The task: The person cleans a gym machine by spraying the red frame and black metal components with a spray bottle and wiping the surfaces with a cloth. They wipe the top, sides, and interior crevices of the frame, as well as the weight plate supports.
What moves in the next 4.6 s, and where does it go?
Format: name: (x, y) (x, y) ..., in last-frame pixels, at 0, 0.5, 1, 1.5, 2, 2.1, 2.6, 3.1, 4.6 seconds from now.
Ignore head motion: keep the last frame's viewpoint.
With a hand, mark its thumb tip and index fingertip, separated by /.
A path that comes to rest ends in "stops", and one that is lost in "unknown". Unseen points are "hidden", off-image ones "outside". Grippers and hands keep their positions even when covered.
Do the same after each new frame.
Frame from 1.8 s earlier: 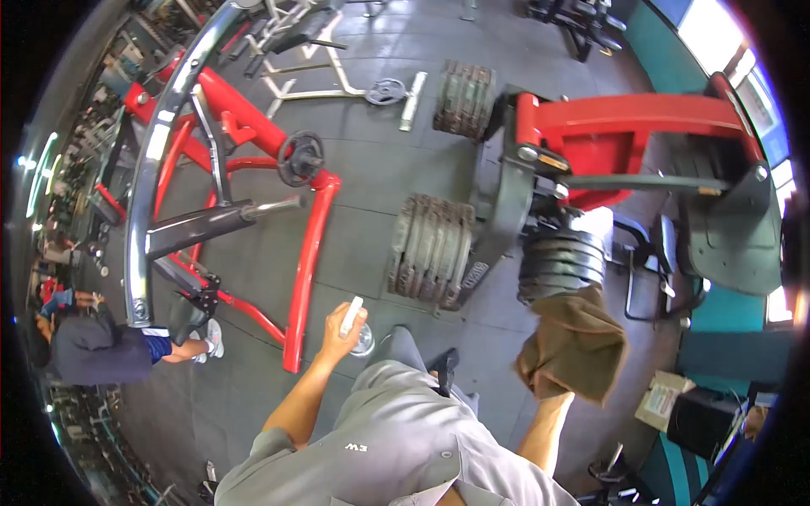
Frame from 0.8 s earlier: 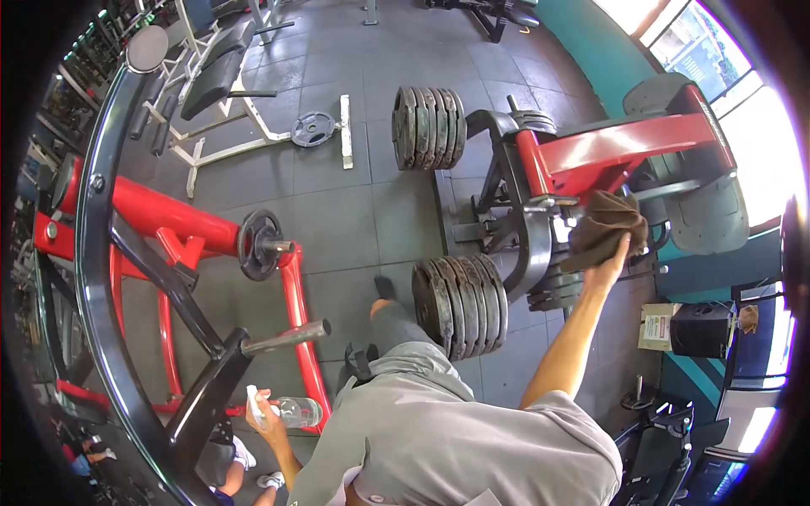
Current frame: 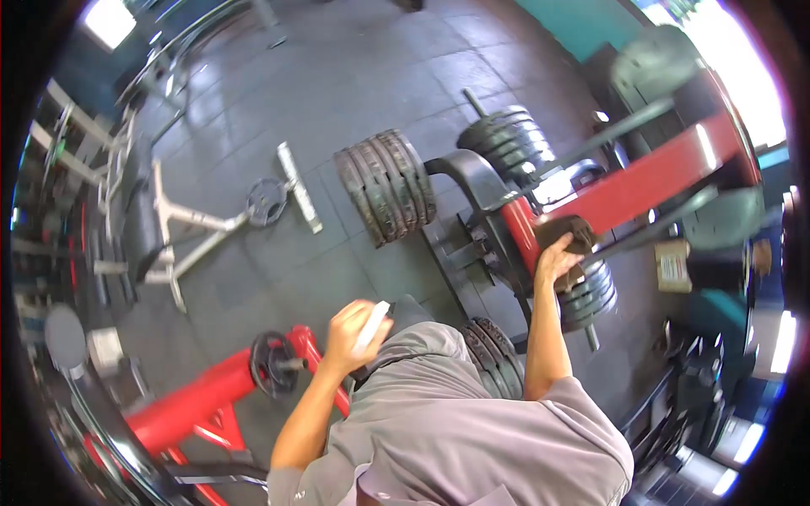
clear spray bottle with white nozzle: (368, 334) (467, 238) (460, 273) (348, 194) (360, 168) (360, 162) (335, 148) (325, 153) (321, 141)
brown cloth: (564, 240) (536, 374) (451, 407) (511, 274) (497, 257) (498, 250) (506, 293) (491, 258) (475, 236)
left hand: (386, 322)/(383, 318) (481, 238)/(469, 236) (483, 286)/(476, 277) (369, 189)/(359, 186) (385, 157)/(375, 161) (387, 153)/(377, 156) (361, 139)/(352, 143) (348, 144)/(343, 147) (349, 131)/(339, 136)
right hand: (570, 231)/(581, 253) (551, 400)/(549, 384) (463, 430)/(464, 418) (496, 258)/(518, 266) (489, 242)/(506, 255) (506, 251)/(517, 267) (520, 336)/(537, 308) (506, 264)/(509, 269) (478, 233)/(482, 255)

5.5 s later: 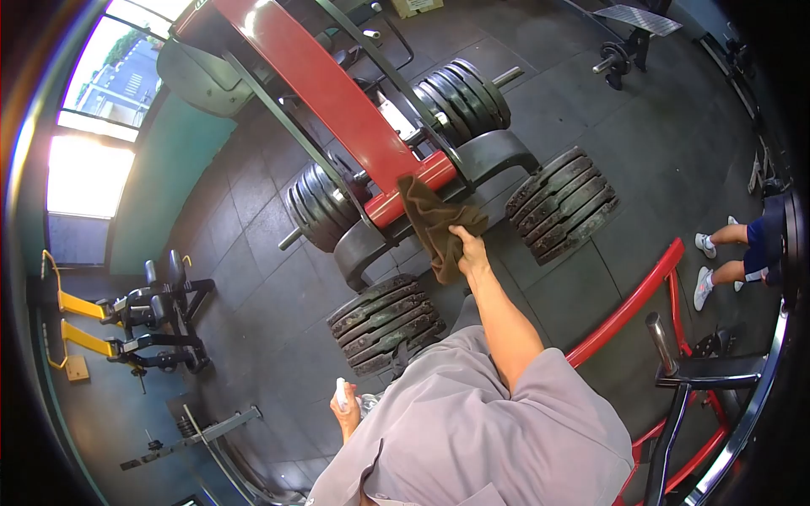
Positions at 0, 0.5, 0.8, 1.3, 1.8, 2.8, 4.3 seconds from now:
clear spray bottle with white nozzle: (356, 401) (354, 395) (349, 391) (335, 406) (334, 433) (366, 412) (392, 416)
brown cloth: (440, 225) (456, 222) (438, 227) (454, 203) (466, 240) (423, 138) (363, 219)
left hand: (347, 383)/(354, 389) (343, 377)/(350, 381) (340, 372)/(347, 377) (324, 390)/(333, 395) (320, 418)/(329, 420) (340, 396)/(351, 399) (368, 404)/(378, 406)
right hand: (452, 226)/(453, 217) (463, 212)/(465, 205) (430, 207)/(449, 204) (450, 181)/(477, 197) (480, 229)/(491, 231) (396, 121)/(390, 144) (375, 246)/(361, 238)

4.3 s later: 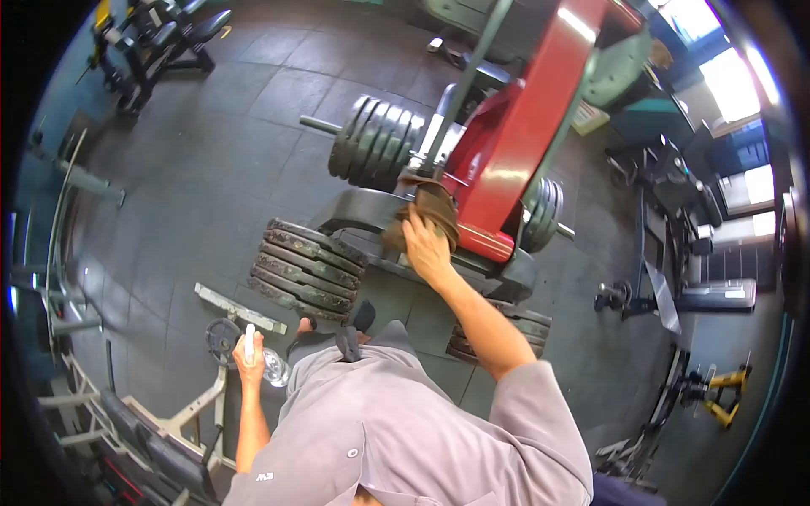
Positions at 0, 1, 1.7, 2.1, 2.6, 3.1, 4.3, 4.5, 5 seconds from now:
clear spray bottle with white nozzle: (266, 361) (256, 356) (243, 367) (204, 343) (167, 314) (140, 248) outside outside (449, 10)
brown cloth: (427, 213) (517, 261) (547, 74) (412, 204) (369, 246) (284, 210) (496, 54) (501, 42) (512, 25)
left hand: (257, 333)/(258, 340) (241, 323)/(245, 329) (235, 341)/(237, 349) (200, 317)/(202, 324) (162, 283)/(167, 287) (140, 218)/(144, 222) outside outside (470, 12)/(465, 15)
right hand: (409, 237)/(408, 221) (519, 258)/(520, 252) (513, 64)/(535, 43) (376, 218)/(391, 204) (414, 251)/(399, 228) (317, 216)/(313, 197) (522, 57)/(521, 59) (531, 34)/(517, 39) (543, 26)/(535, 24)

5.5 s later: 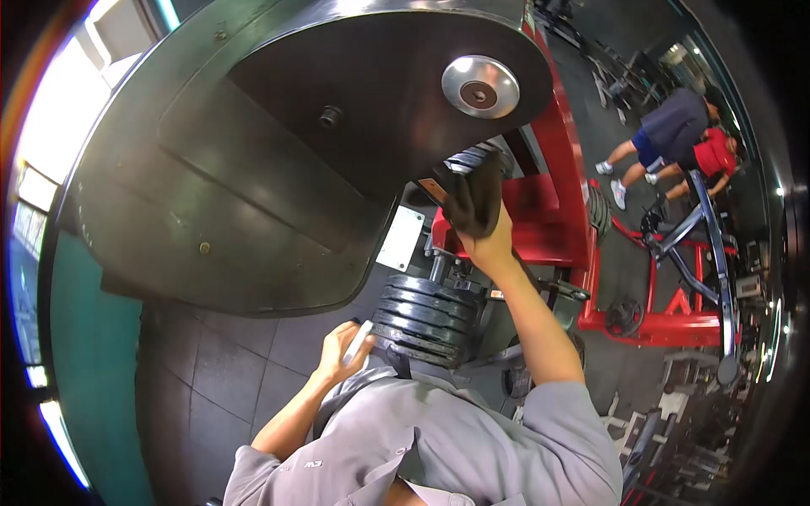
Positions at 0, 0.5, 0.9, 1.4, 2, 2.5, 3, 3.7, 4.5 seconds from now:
clear spray bottle with white nozzle: (359, 349) (395, 368) (372, 375) (378, 360) (415, 336) (385, 344) (474, 314) (489, 294) (403, 332)
brown cloth: (475, 196) (482, 221) (495, 230) (379, 123) (590, 223) (485, 183) (581, 272) (534, 263) (540, 274)
left hand: (374, 337)/(360, 346) (393, 341)/(383, 352) (370, 343)/(362, 353) (382, 334)/(368, 347) (429, 313)/(415, 316) (385, 316)/(379, 323) (492, 307)/(481, 305) (502, 290)/(489, 290) (413, 311)/(400, 318)
right hand: (453, 216)/(468, 183) (488, 237)/(488, 212) (493, 246)/(499, 224) (394, 137)/(377, 136) (596, 231)/(588, 213) (475, 193)/(483, 155) (599, 271)/(589, 258) (540, 231)/(522, 238) (533, 260)/(531, 260)

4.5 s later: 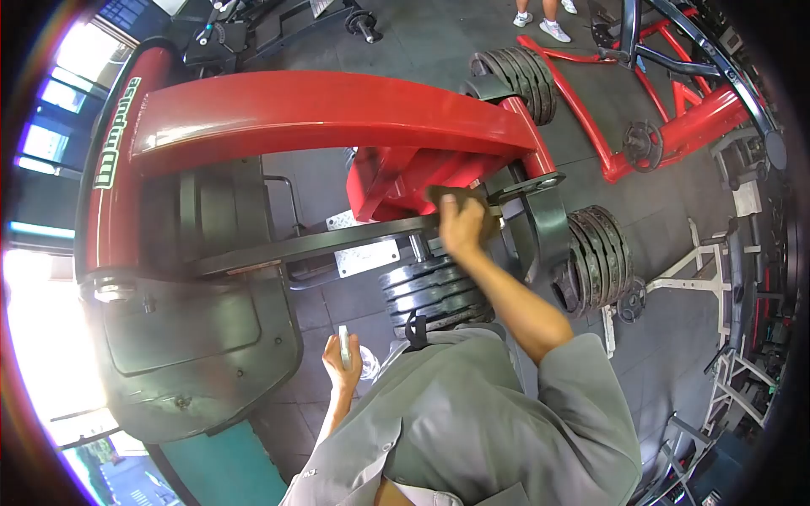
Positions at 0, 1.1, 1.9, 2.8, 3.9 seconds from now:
clear spray bottle with white nozzle: (358, 358) (361, 362) (498, 260) (381, 331) (345, 375)
brown cloth: (461, 209) (539, 208) (599, 308) (535, 213) (551, 194)
left hand: (354, 336)/(349, 347) (358, 343)/(352, 352) (530, 228)/(512, 235) (373, 296)/(380, 301) (323, 353)/(328, 355)
right hand: (436, 203)/(443, 201) (525, 203)/(548, 194) (623, 317)/(615, 302) (528, 195)/(522, 195) (550, 183)/(550, 187)

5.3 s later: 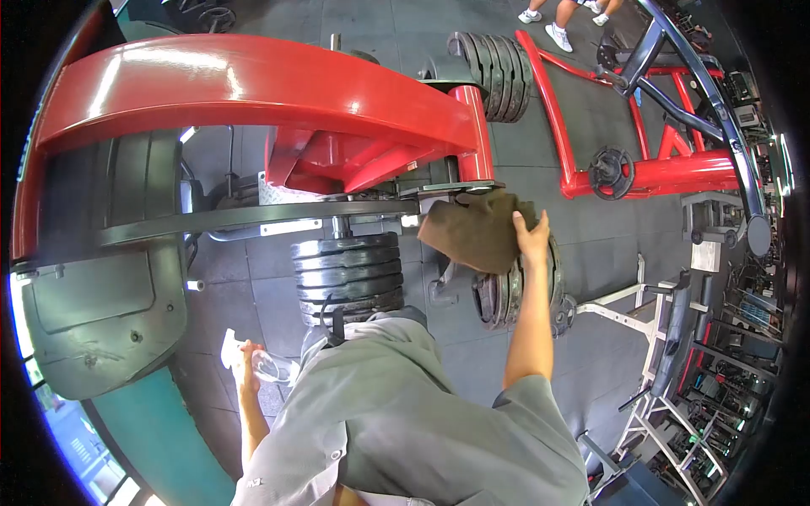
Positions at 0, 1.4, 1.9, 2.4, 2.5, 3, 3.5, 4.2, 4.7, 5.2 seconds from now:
clear spray bottle with white nozzle: (261, 363) (261, 357) (306, 300) (366, 280) (354, 281) (313, 293) (290, 319) (282, 339) (283, 338) (272, 365)
brown cloth: (478, 229) (528, 232) (472, 251) (445, 280) (439, 285) (509, 309) (482, 228) (468, 229) (463, 181) (440, 183)
left hand: (249, 342)/(249, 346) (247, 333)/(248, 337) (328, 295)/(322, 286) (397, 269)/(400, 234) (382, 269)/(383, 238) (343, 282)/(343, 268) (302, 300)/(297, 281) (289, 320)/(287, 313) (289, 323)/(288, 315) (276, 352)/(273, 342)
right hand: (515, 213)/(536, 209) (582, 242)/(558, 213) (492, 261)/(493, 222) (490, 299)/(502, 267) (486, 311)/(498, 285) (529, 275)/(520, 270) (477, 222)/(507, 204) (442, 204)/(460, 201) (424, 208)/(435, 180) (415, 173)/(420, 177)

